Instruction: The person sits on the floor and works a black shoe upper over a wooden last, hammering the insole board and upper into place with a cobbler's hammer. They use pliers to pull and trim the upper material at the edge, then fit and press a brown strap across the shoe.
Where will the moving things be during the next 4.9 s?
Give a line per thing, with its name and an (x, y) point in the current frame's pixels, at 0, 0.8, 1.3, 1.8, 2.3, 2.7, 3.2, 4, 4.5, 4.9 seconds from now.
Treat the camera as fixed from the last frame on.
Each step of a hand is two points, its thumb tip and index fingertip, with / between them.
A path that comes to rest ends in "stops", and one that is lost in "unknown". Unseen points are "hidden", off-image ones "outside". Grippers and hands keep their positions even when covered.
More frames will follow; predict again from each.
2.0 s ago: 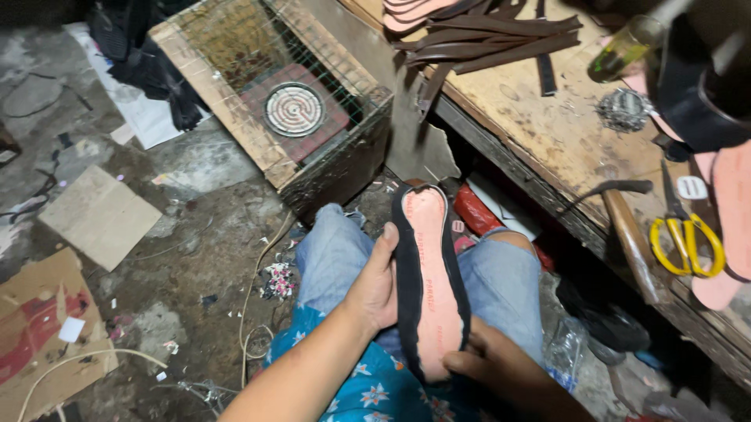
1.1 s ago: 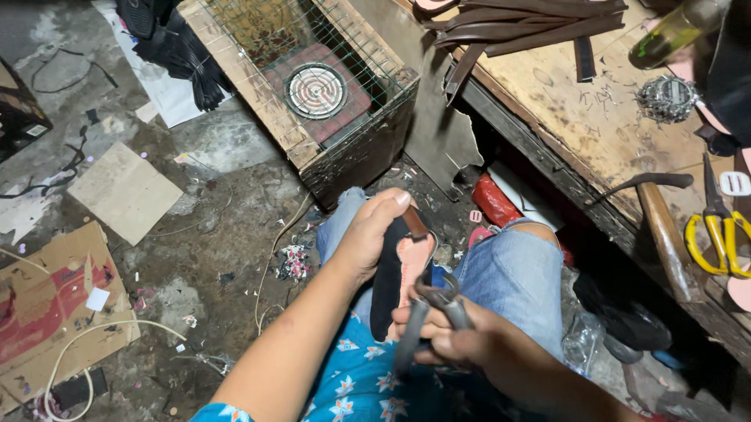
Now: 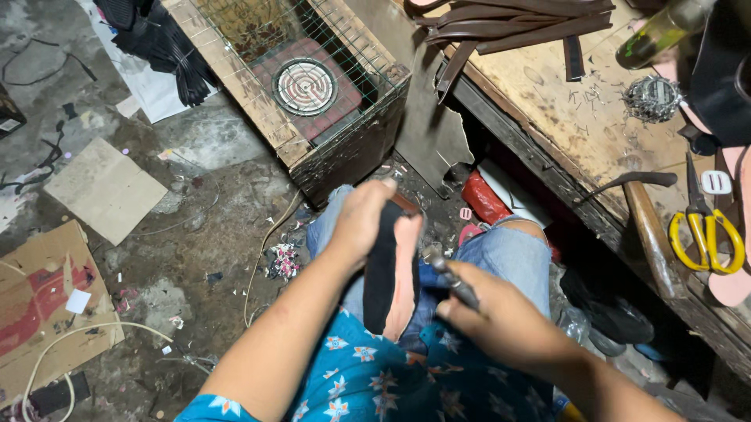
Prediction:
black shoe on wooden last: (393, 270) (371, 269) (371, 271) (364, 269) (377, 269) stops
metal pliers with gray handles: (454, 281) (434, 208) (423, 206) (522, 236) (522, 269) (438, 233) (436, 232) (427, 228) (538, 304) (449, 298)
left hand: (390, 182)/(395, 201) (361, 185)/(370, 206) (356, 187)/(362, 203) (348, 190)/(358, 208) (389, 188)/(386, 211) (387, 188)/(392, 208) (388, 187)/(391, 207) (383, 190)/(384, 209) (378, 188)/(382, 201) (391, 192)/(400, 203)
right hand: (442, 312)/(435, 280) (424, 218)/(423, 198) (417, 206)/(422, 199) (529, 230)/(531, 224) (516, 298)/(517, 290) (440, 255)/(440, 247) (439, 251)/(437, 245) (427, 249)/(427, 253) (535, 317)/(537, 289) (453, 318)/(451, 307)

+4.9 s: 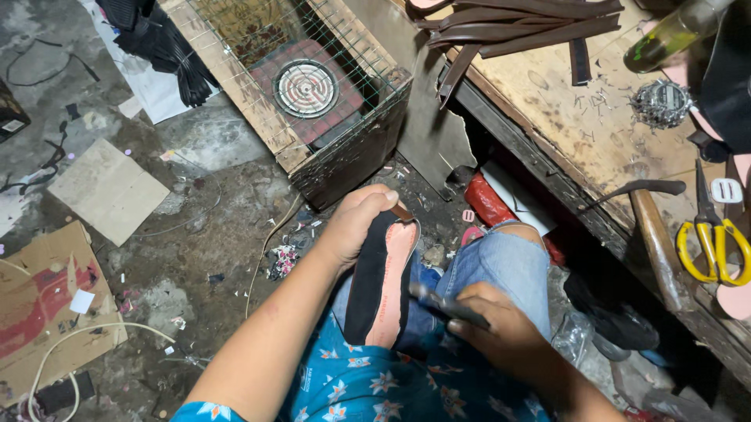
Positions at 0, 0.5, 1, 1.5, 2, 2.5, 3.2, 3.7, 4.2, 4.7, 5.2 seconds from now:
black shoe on wooden last: (381, 277) (386, 284) (399, 294) (412, 311) (401, 296) (384, 283) (365, 274) (332, 221) (244, 171) (285, 114) (286, 107)
metal pliers with gray handles: (449, 306) (449, 294) (487, 309) (531, 321) (480, 324) (437, 287) (594, 161) (549, 227) (541, 266) (566, 275) (558, 272)
left hand: (391, 199)/(401, 210) (408, 207)/(404, 222) (435, 230)/(425, 235) (461, 254)/(444, 250) (434, 232)/(428, 240) (400, 210)/(412, 225) (325, 242)/(353, 219) (323, 231)/(340, 214) (270, 181)/(223, 161) (292, 123)/(268, 106) (280, 112)/(266, 106)
right hand: (454, 326)/(452, 315) (467, 320)/(432, 289) (503, 331)/(478, 339) (541, 353)/(556, 363) (505, 344)/(462, 333) (444, 304)/(419, 300) (594, 158)/(578, 155) (525, 243)/(549, 238) (534, 277)/(558, 266) (545, 267)/(568, 258) unknown

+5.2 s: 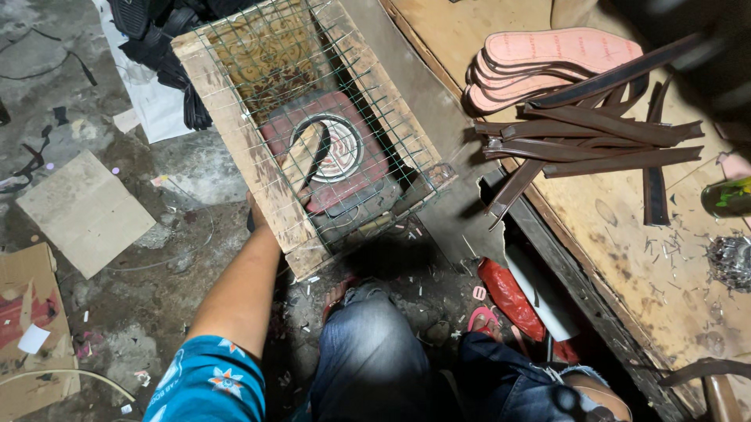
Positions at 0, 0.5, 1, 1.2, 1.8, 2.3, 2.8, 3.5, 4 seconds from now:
black shoe on wooden last: (300, 164) (302, 165) (242, 232) (240, 302) (364, 357) outside outside outside (407, 405)
metal pliers with gray handles: (587, 412) (578, 406) (574, 403) (561, 387) (430, 363) outside outside outside (427, 408)
left hand: (293, 170)/(278, 160) (292, 156)/(295, 146) (260, 227)/(231, 206) (206, 302)/(230, 277) (314, 357)/(364, 315) outside outside outside/(407, 413) (396, 364)/(388, 368)

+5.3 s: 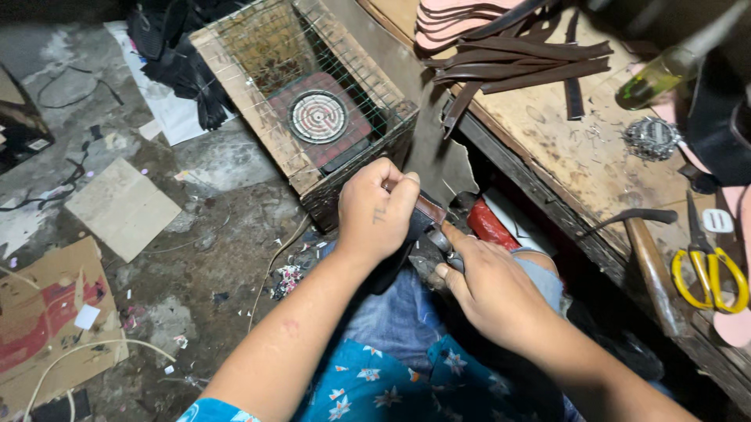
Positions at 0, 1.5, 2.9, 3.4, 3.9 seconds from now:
black shoe on wooden last: (405, 234) (402, 253) (395, 307) (391, 304) (368, 260)
metal pliers with gray handles: (446, 249) (441, 250) (449, 331) (457, 352) (425, 274)
left hand: (414, 177)/(400, 189) (417, 185)/(400, 201) (403, 333)/(394, 273) (421, 329)/(395, 301) (360, 219)/(365, 223)
right hand: (438, 271)/(445, 225) (429, 254)/(452, 234) (430, 334)/(426, 309) (436, 354)/(427, 324) (415, 285)/(414, 262)

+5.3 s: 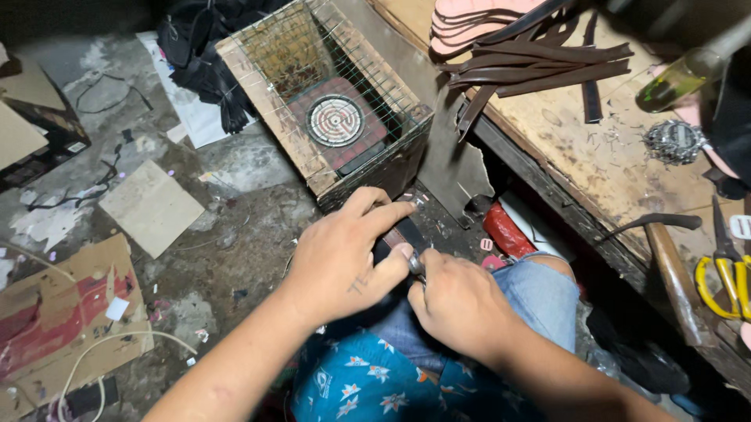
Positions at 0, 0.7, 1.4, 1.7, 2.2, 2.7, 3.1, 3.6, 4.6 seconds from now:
black shoe on wooden last: (397, 240) (410, 248) (398, 239) (404, 243) (401, 247) (393, 245) (387, 248) (377, 244) (365, 249)
metal pliers with gray handles: (419, 268) (432, 276) (418, 260) (416, 276) (414, 271) (405, 273) (398, 274) (385, 269) (371, 271)
left hand: (403, 251)/(404, 214) (405, 270)/(413, 227) (394, 257)/(402, 214) (403, 262)/(406, 216) (402, 261)/(400, 223) (391, 261)/(390, 230) (382, 266)/(382, 232) (373, 258)/(368, 229) (355, 262)/(349, 233)
right hand: (417, 283)/(429, 272) (441, 289)/(438, 251) (416, 269)/(425, 247) (425, 300)/(436, 282) (418, 282)/(428, 271) (409, 282)/(418, 274) (396, 282)/(410, 274) (382, 279)/(399, 271) (361, 289)/(380, 288)

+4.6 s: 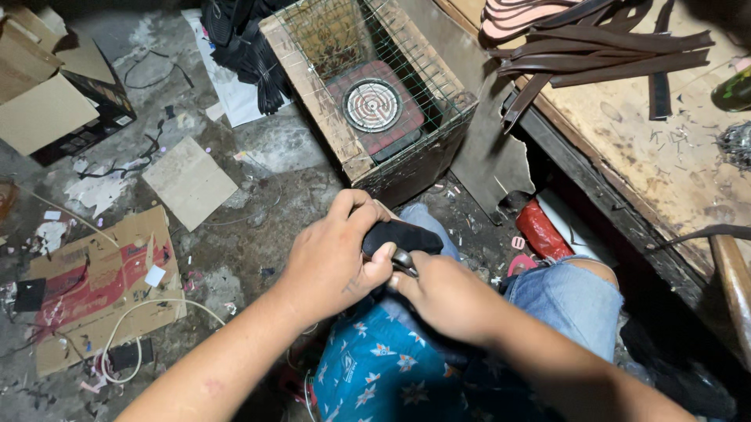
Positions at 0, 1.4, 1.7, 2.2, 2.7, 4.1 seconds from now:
black shoe on wooden last: (400, 239) (470, 262) (476, 260) (479, 258) (495, 286) (501, 275)
metal pliers with gray handles: (405, 263) (446, 296) (459, 294) (466, 291) (543, 364) (543, 364)
cobbler's hammer with wooden handle: (732, 281) (732, 281) (732, 281) (732, 281) (732, 281) (616, 273)
left hand: (390, 251)/(384, 222) (426, 282)/(430, 250) (431, 282)/(434, 250) (444, 276)/(435, 244) (458, 284)/(450, 263) (460, 295)/(460, 247)
right hand: (392, 279)/(409, 279) (443, 316)/(454, 304) (449, 307)/(460, 302) (460, 309)/(464, 299) (614, 334)/(643, 310) (528, 308)/(537, 294)

